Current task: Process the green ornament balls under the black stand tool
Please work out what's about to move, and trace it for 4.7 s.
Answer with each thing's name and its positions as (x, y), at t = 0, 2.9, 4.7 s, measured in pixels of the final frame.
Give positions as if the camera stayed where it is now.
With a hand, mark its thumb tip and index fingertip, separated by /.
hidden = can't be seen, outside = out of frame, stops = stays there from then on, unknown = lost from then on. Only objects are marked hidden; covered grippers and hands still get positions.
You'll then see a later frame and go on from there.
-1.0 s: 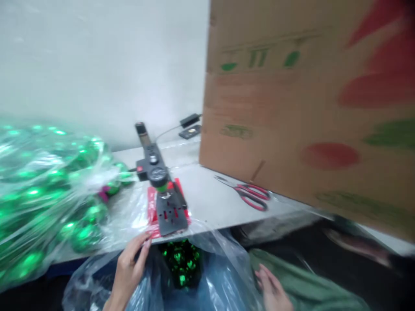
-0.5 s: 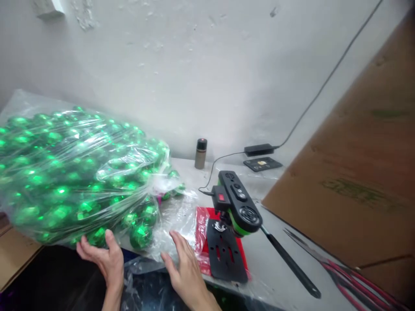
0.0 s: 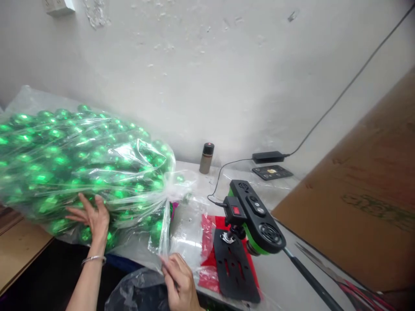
clear plastic bag of green ornament balls: (84, 177) (133, 180) (133, 180)
black drill press lever handle: (314, 282) (314, 282) (298, 286)
left hand: (97, 193)/(77, 197) (241, 278)/(222, 244) (242, 280)/(225, 247)
right hand: (166, 267)/(153, 256) outside (305, 304)/(279, 298)

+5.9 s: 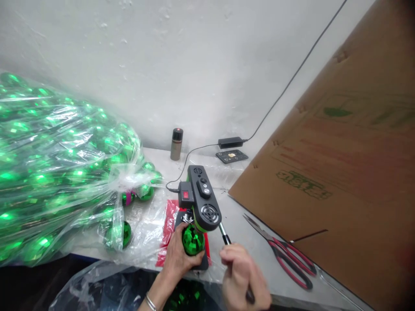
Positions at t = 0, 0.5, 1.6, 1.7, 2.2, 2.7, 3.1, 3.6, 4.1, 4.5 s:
black drill press lever handle: (230, 248) (232, 245) (239, 246) (239, 246) (238, 247) (231, 247) (230, 247) (229, 247) (229, 247) (224, 246)
green faceted ornament ball: hidden hidden (178, 232) (183, 235) (192, 239) (193, 242) (193, 242) (193, 242) (195, 241) (196, 238)
right hand: (232, 257)/(216, 256) (232, 247)/(219, 254) (240, 232)/(219, 243) (238, 234)/(220, 244) (236, 240)/(220, 250) (236, 255)/(218, 257) (239, 258)/(217, 259) (242, 264)/(217, 260) (242, 261)/(218, 260) (231, 268)/(212, 263)

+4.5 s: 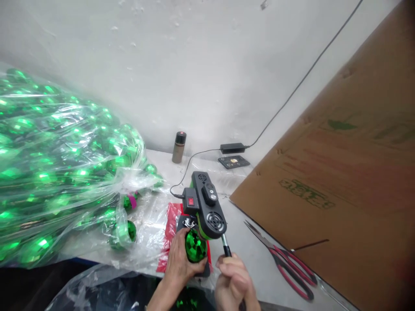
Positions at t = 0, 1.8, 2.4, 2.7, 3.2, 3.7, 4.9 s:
black drill press lever handle: (228, 256) (247, 255) (245, 258) (246, 258) (242, 258) (236, 254) (236, 257)
green faceted ornament ball: hidden (172, 235) (190, 246) (191, 250) stops
left hand: (198, 257)/(188, 231) (169, 232)/(164, 223) (193, 258)/(180, 231) (193, 263)/(182, 234) (194, 257)/(182, 231) stops
right hand: (236, 279)/(216, 273) (250, 243)/(225, 252) (243, 248)/(226, 257) (243, 248)/(226, 257) (243, 255)/(225, 260) (244, 263)/(223, 264) (242, 274)/(223, 271)

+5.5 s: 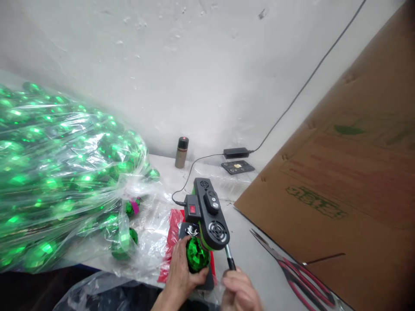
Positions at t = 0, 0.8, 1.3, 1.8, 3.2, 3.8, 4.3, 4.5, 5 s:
black drill press lever handle: (233, 268) hidden hidden (239, 265) (246, 267) (251, 267) (251, 265) (251, 266) (247, 267)
green faceted ornament ball: hidden hidden hidden (161, 212) (166, 231) (184, 248) (195, 251) stops
left hand: (200, 265)/(189, 236) (178, 275)/(179, 255) (135, 209)/(134, 205) (155, 213)/(159, 202) (159, 219)/(163, 220) (192, 260)/(178, 229) (200, 261)/(188, 234) (205, 263)/(192, 235) (202, 262)/(189, 237)

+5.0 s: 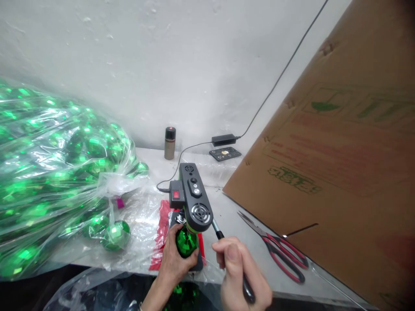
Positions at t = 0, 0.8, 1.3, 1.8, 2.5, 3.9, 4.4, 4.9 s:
clear plastic bag of green ornament balls: (60, 177) (60, 177) (60, 177) (60, 177) (60, 177) (60, 177) outside outside
black drill press lever handle: (227, 249) (221, 246) (220, 246) (220, 246) (215, 248) hidden hidden (221, 242)
left hand: (193, 248)/(181, 226) (192, 249)/(181, 227) (192, 250)/(180, 227) (191, 249)/(181, 227) (192, 248)/(181, 227) (94, 217)/(48, 224) (63, 164)/(57, 167) (94, 207)/(90, 199)
right hand: (229, 244)/(210, 253) (230, 260)/(207, 259) (227, 260)/(206, 260) (230, 264)/(209, 261) (225, 266)/(204, 264) unknown

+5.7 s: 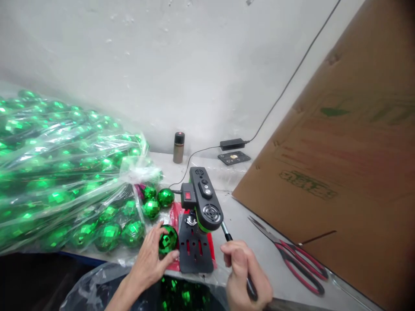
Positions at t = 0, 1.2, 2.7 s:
green faceted ornament ball: (167, 239) (188, 240) (196, 246)
left hand: (172, 247)/(167, 232) (194, 246)/(177, 225) (203, 257)/(190, 229)

